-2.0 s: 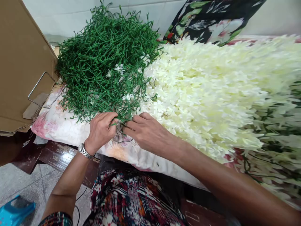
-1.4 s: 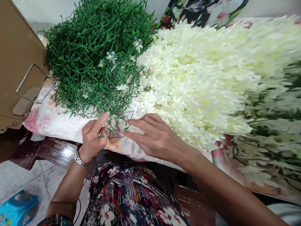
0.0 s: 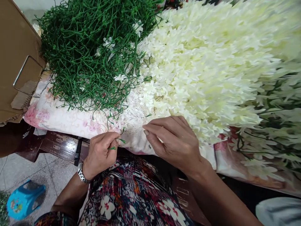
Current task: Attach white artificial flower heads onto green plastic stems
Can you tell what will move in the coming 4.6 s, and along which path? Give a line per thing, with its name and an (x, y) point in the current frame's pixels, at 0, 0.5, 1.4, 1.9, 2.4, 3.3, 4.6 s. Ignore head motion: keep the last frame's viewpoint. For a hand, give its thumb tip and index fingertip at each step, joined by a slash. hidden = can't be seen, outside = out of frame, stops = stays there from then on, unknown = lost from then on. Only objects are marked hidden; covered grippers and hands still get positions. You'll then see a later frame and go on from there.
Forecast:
green plastic stem: (118, 141) (131, 155) (144, 138) (137, 138) (119, 142) (128, 143) (138, 154)
white flower head: hidden hidden (204, 144) (150, 144) (135, 144) (141, 145) (148, 144)
left hand: (115, 142)/(121, 138) (134, 152)/(141, 145) (157, 140)/(156, 141) (148, 144)/(144, 142) (128, 142)/(130, 143) (134, 143)/(138, 146) (139, 150)/(149, 146)
right hand: (149, 132)/(144, 130) (144, 154)/(139, 150) (184, 134)/(186, 130) (159, 156)/(153, 151) (157, 134)/(153, 131) (169, 144)/(167, 139) (155, 148)/(151, 147)

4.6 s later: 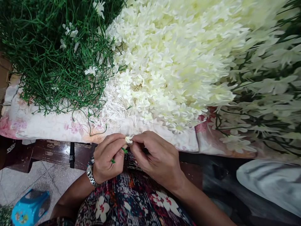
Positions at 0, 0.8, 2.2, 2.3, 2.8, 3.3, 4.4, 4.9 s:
green plastic stem: (120, 153) (117, 148) (118, 147) (120, 148) (123, 150) (125, 151) (128, 152) (128, 152)
white flower head: (128, 140) (128, 141) (137, 146) (135, 146) stops
left hand: (121, 147)/(129, 143) (120, 147)/(126, 139) (122, 145)/(132, 137) (123, 146)/(132, 138) (124, 146)/(131, 144) (124, 147)/(131, 149) (124, 148)/(130, 149) (124, 147)/(129, 150)
right hand: (135, 143)/(131, 143) (133, 146)/(131, 144) (142, 147)/(141, 151) (140, 149)/(138, 149) (138, 147)/(134, 147) (138, 145)/(135, 145) (138, 147)/(134, 147) (137, 146)/(132, 146)

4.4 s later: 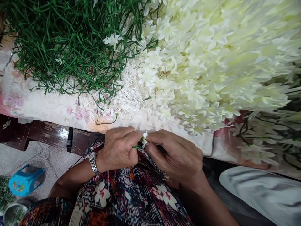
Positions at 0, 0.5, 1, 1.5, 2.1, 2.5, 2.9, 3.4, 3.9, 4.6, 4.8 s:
green plastic stem: (137, 146) (137, 147) (139, 146) (134, 142) (133, 141) (130, 143) (131, 143) (131, 143) (134, 144) (128, 137) (128, 139)
left hand: (133, 141)/(139, 143) (133, 141)/(138, 144) (130, 143)/(137, 147) (134, 139)/(140, 142) (142, 141)/(153, 141) (138, 139)/(147, 139) (138, 139)/(146, 142) (135, 139)/(142, 143) (135, 139)/(139, 145) (137, 136)/(141, 141) (136, 137)/(141, 141)
right hand: (150, 142)/(146, 142) (149, 141)/(144, 141) (149, 141)/(145, 141) (149, 140)/(146, 138) (158, 146)/(154, 146) (155, 143)/(152, 146) (152, 142)/(150, 143) (149, 142)/(148, 143) (147, 140)/(146, 142) (152, 144)/(149, 142) (151, 141)/(147, 140)

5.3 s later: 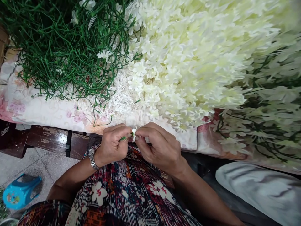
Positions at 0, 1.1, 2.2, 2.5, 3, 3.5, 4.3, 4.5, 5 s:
green plastic stem: (124, 138) (123, 139) (126, 141) (128, 139) (124, 135) (137, 143) (139, 137) (139, 136) (132, 136)
white flower head: (134, 134) (135, 139) (135, 133) (135, 132) (137, 141) (150, 162) (145, 146) (152, 147) (136, 155)
white flower head: hidden hidden hidden hidden hidden hidden hidden (191, 133) (146, 137)
left hand: (128, 136)/(132, 141) (132, 136)/(137, 138) (129, 135)/(137, 135) (128, 134)/(135, 137) (129, 129)/(136, 125) (136, 145)/(150, 138) (135, 136)/(149, 140) (140, 136)/(151, 136) (141, 136)/(143, 137)
right hand: (139, 136)/(135, 136) (141, 144)/(140, 137) (140, 135)/(138, 137) (141, 133)/(137, 134) (145, 146)/(141, 142) (145, 147)/(141, 145) (167, 120)/(162, 119) (172, 125)/(170, 121) (150, 134)/(148, 132)

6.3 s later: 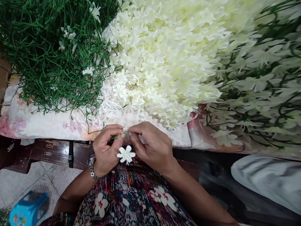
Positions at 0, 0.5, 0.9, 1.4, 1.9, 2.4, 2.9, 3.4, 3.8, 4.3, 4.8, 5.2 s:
green plastic stem: (116, 137) (114, 138) (113, 137) (113, 135) (112, 136) (123, 137) (126, 138) (124, 137) (126, 136) (126, 135) (124, 134) (122, 134)
white flower head: (126, 154) (124, 157) (122, 154) (122, 155) (120, 154) (134, 152) (127, 165) (114, 167) (122, 164) (128, 161) (131, 160) (132, 157)
white flower head: (125, 132) (126, 133) (125, 133) (126, 134) (126, 136) (140, 135) (142, 138) (138, 143) (133, 138) (132, 134) (129, 133) (126, 132)
left hand: (123, 136)/(125, 135) (123, 137)/(125, 135) (123, 135)/(124, 133) (122, 135)/(123, 131) (123, 137)/(125, 135) (125, 139)/(132, 126) (128, 137)/(132, 136) (125, 136)/(126, 136) (125, 136)/(126, 136) (124, 134)/(128, 135) (123, 133)/(127, 134) (123, 132)/(125, 135)
right hand: (133, 133)/(130, 133) (132, 135)/(130, 135) (131, 133)/(130, 134) (133, 136)/(130, 136) (131, 140)/(128, 136) (143, 136)/(142, 137) (146, 139)/(146, 139) (143, 143)/(142, 144) (140, 140)/(136, 140) (138, 137)/(134, 137) (133, 135)/(131, 134) (129, 134)/(127, 133)

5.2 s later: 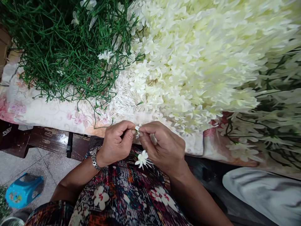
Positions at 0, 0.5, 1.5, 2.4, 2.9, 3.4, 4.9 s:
white flower head: (142, 159) (129, 165) (127, 161) (134, 163) (140, 162) (135, 158) (145, 141)
left hand: (133, 131)/(136, 134) (133, 133)/(134, 133) (133, 134)/(133, 134) (134, 135)/(137, 137) (136, 135)/(139, 139) (131, 129)/(133, 129) (143, 140)/(137, 135)
right hand: (141, 134)/(139, 133) (145, 134)/(142, 134) (154, 143)/(147, 139) (149, 138)/(146, 137) (147, 138)/(143, 138) (164, 147)/(163, 136) (154, 149)/(149, 139)

